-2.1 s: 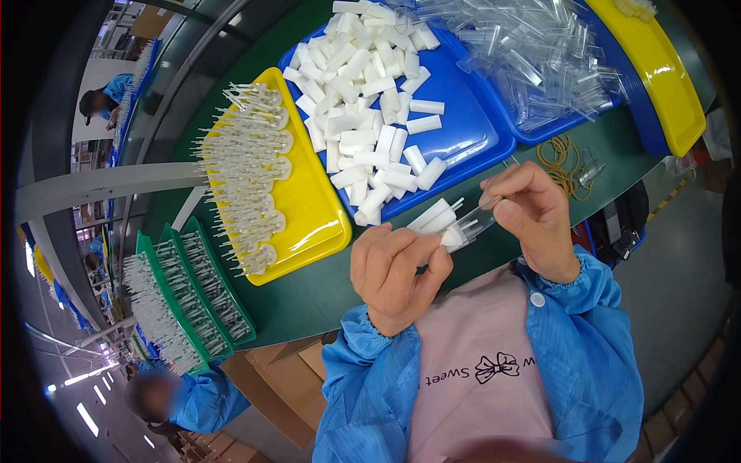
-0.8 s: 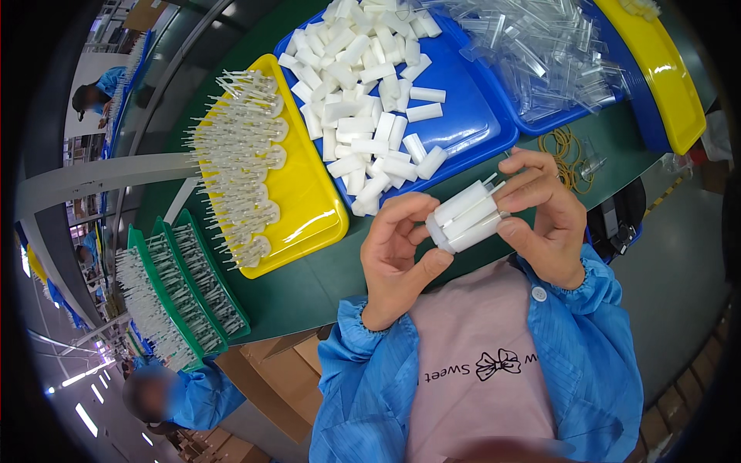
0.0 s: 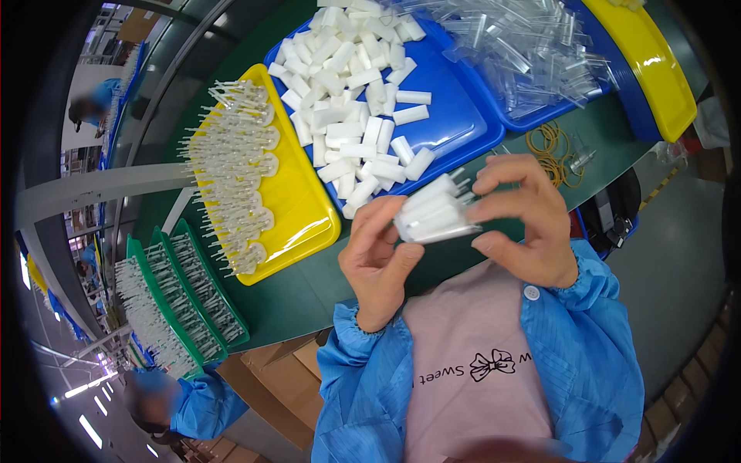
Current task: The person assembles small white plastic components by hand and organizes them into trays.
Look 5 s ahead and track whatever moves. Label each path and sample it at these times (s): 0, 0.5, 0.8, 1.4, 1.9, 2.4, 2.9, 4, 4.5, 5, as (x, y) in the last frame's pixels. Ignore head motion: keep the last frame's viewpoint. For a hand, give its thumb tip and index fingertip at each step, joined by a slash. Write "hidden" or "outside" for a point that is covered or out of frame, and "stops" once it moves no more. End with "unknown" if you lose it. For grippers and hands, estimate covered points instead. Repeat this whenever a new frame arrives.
round pin holder loaded with white inserts: (433, 212) (383, 199) (418, 202) (442, 210) (445, 209) (453, 212) (459, 212) (423, 221) (435, 190) (442, 193)
clear plastic sleeve: hidden (506, 165) (542, 179) (502, 174) (495, 182) (488, 183) (486, 195) (462, 208) (470, 183) (461, 202)
left hand: (419, 245)/(394, 200) (344, 230)/(349, 183) (403, 238)/(370, 187) (436, 249)/(412, 207) (440, 249)/(417, 206) (438, 248)/(435, 209) (443, 247)/(441, 207) (428, 240)/(424, 225) (415, 219)/(396, 175) (430, 230)/(407, 190)
right hand: (479, 231)/(480, 213) (520, 175)/(525, 159) (558, 174)/(548, 163) (520, 167)/(516, 137) (509, 182)/(507, 149) (499, 181)/(503, 154) (494, 189)/(495, 163) (477, 203)/(479, 174) (486, 183)/(498, 156) (483, 195)/(487, 182)

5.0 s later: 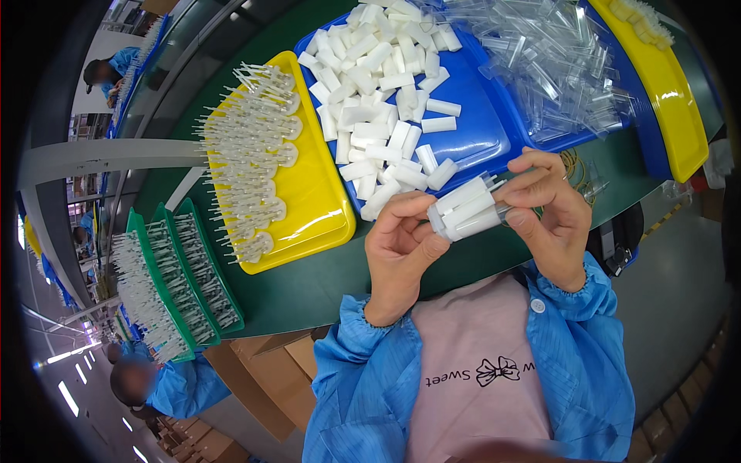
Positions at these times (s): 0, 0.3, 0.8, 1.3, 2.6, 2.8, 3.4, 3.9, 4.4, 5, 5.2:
round pin holder loaded with white inserts: (464, 208) (467, 214) (450, 210) (443, 212) (481, 239) (480, 238) (481, 234) (484, 238) (484, 235) (486, 238) (492, 246)
clear plastic sleeve: hidden hidden hidden (585, 162) (531, 230) (530, 232) (528, 224) (531, 229) (536, 227) (522, 228) (518, 210)
clear plastic sleeve: (596, 189) (596, 189) (592, 181) (588, 175) (604, 166) stops
left hand: (448, 242)/(429, 201) (452, 247)/(434, 204) (422, 233)/(423, 194) (411, 236)/(414, 196) (458, 274)/(465, 238) (459, 275)/(475, 242) (455, 272)/(478, 240) (458, 275)/(485, 247) (459, 272)/(484, 241) (472, 268)/(475, 197) (478, 251)/(497, 217)
right hand: (504, 215)/(509, 203) (496, 224)/(501, 211) (583, 188)/(576, 162) (601, 188)/(602, 171) (544, 226)/(546, 228) (546, 232)/(551, 227) (542, 226)/(549, 217) (539, 234)/(546, 221) (542, 238)/(550, 226) (533, 234)/(542, 224) (522, 235)/(525, 195)

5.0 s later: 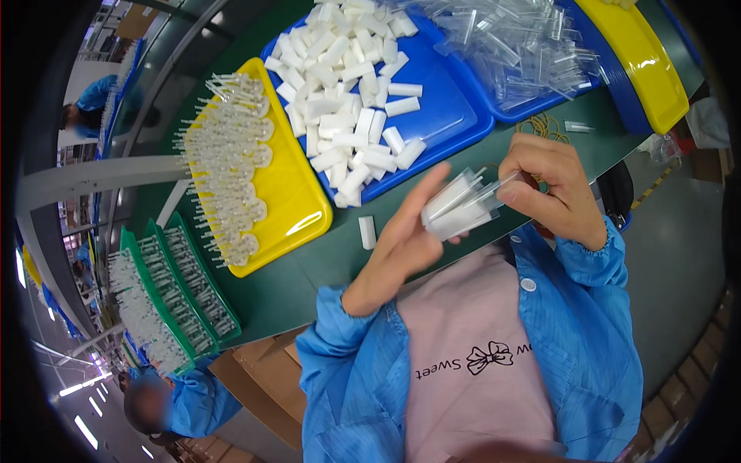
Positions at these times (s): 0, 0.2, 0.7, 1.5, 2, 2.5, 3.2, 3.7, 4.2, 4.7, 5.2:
round pin holder loaded with white inserts: (457, 206) (468, 216) (454, 213) (439, 220) (411, 220) (440, 231) (464, 244) (441, 217) (408, 240) (446, 236) (442, 216)
clear plastic sleeve: (492, 191) (486, 174) (461, 177) (446, 221) hidden hidden hidden hidden hidden hidden hidden
yellow rubber band: (487, 180) (487, 180) (487, 180) (487, 180) (487, 180) (487, 184) (474, 222) (428, 259) (472, 249) (446, 238) (443, 218)
left hand: (446, 237)/(442, 168) (452, 221)/(470, 188) (449, 227)/(470, 191) (436, 212)/(463, 189) (450, 244)/(442, 198) (478, 257)/(452, 183) (483, 260)/(467, 225) (472, 246)/(458, 208) (415, 283)/(446, 210) (436, 219)/(425, 158) (428, 214)/(422, 184)
right hand: (504, 195)/(513, 185) (494, 199)/(491, 158) (468, 240)/(451, 143) (458, 243)/(440, 190) (493, 167)/(498, 166) (493, 165)/(496, 163) (479, 210)/(459, 175) (463, 302)/(435, 307) (550, 283)/(541, 253) (447, 250)/(426, 216) (459, 230)/(440, 195)

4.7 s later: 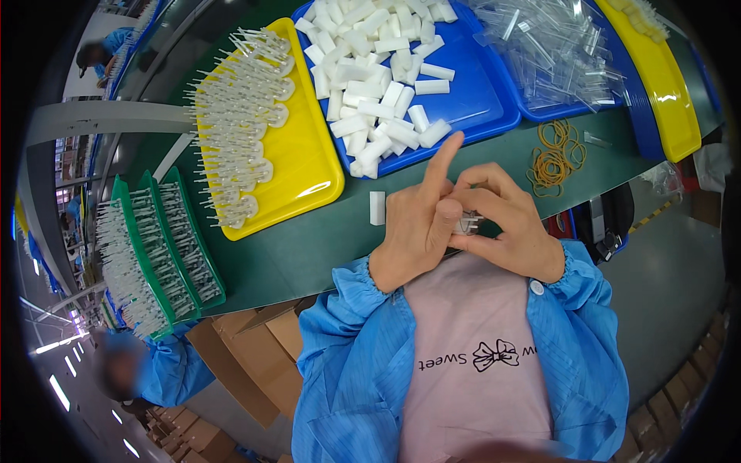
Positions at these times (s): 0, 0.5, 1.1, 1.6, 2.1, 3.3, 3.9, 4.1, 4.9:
round pin holder loaded with white inserts: (463, 220) (458, 201) (458, 203) (472, 206) (636, 5) hidden hidden hidden hidden
clear plastic sleeve: (596, 140) (596, 140) (596, 140) (596, 140) (596, 140) (593, 143) (615, 147) (612, 143) (604, 135)
yellow rubber band: (461, 222) (458, 203) (458, 205) (471, 209) (636, 7) hidden hidden hidden hidden
round white base with upright pins: hidden hidden hidden hidden hidden (238, 213) (224, 205) (221, 226) (328, 222)
left hand: (459, 199)/(451, 139) (443, 197)/(440, 167) (443, 198)/(435, 169) (351, 202)/(377, 191) (332, 193)/(365, 185) (262, 200)/(261, 203) (221, 220)/(215, 215) (212, 242)/(202, 231) (338, 241)/(315, 227)
right hand: (459, 236)/(446, 197) (474, 217)/(460, 179) (473, 187)/(452, 185) (472, 239)/(466, 186) (627, 6)/outside (596, 157)/(601, 142) (614, 149)/(608, 134) (603, 144)/(606, 134) (389, 191)/(352, 147)

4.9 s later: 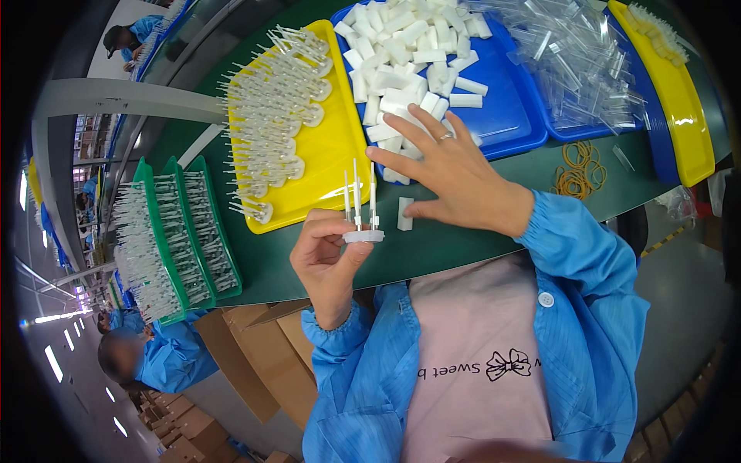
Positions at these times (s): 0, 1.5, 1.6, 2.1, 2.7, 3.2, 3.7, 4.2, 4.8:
round white base with upright pins: (362, 222) (364, 214) (367, 213) (443, 238) (463, 242) (468, 235) (460, 226) (450, 218) (451, 231)
white wedge-shaped insert: hidden (492, 168) (495, 169) (511, 177) (502, 198) (499, 222) (493, 231) (452, 199) (457, 215)
left hand: (369, 242)/(347, 226) (365, 232)/(346, 219) (367, 232)/(348, 217) (428, 251)/(424, 239) (450, 259)/(452, 242) (461, 254)/(458, 236) unknown
right hand: (418, 198)/(388, 152) (522, 178)/(500, 164) (516, 177)/(496, 165) (521, 164)/(518, 166) (513, 192)/(509, 194) (507, 218)/(512, 213) (502, 228)/(503, 221) (512, 208)/(513, 182) (508, 195)/(506, 180)

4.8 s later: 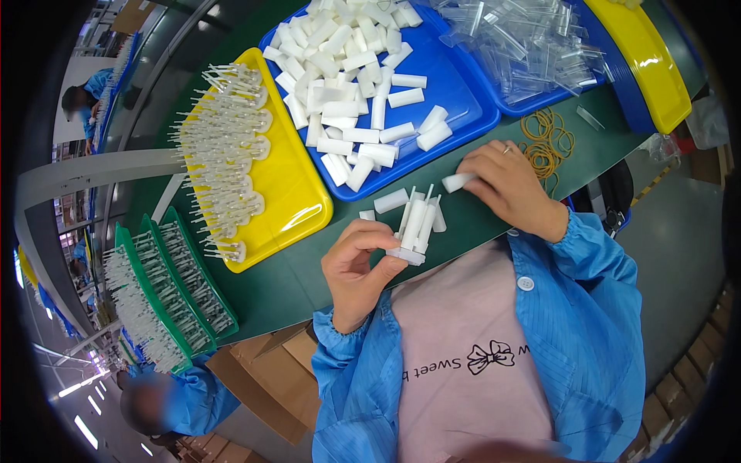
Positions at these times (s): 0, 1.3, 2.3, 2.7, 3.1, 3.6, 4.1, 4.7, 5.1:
round white base with upright pins: (410, 242) (425, 237) (403, 224) (418, 229) (416, 224) (418, 224) (406, 214) (415, 213) (399, 204)
white wedge-shaped insert: (459, 181) (433, 232) hidden hidden hidden hidden hidden hidden hidden
white wedge-shaped insert: (434, 137) (434, 137) (444, 142) (429, 141) (424, 166) (425, 176) (407, 196) (417, 196) (408, 187)
left hand: (406, 262)/(394, 244) (419, 250)/(417, 232) (399, 242)/(396, 229) (412, 248)/(416, 237) (414, 243)/(423, 235) (411, 245)/(421, 237) (402, 243)/(419, 230) (402, 225)/(391, 209) (387, 219)/(385, 204)
right hand: (470, 186)/(464, 171) (432, 218)/(433, 217) (454, 156)/(435, 143) (436, 128)/(430, 128) (424, 146)/(420, 145) (418, 158)/(419, 155) (402, 172)/(405, 168) (423, 168)/(421, 162) (433, 123)/(423, 111)

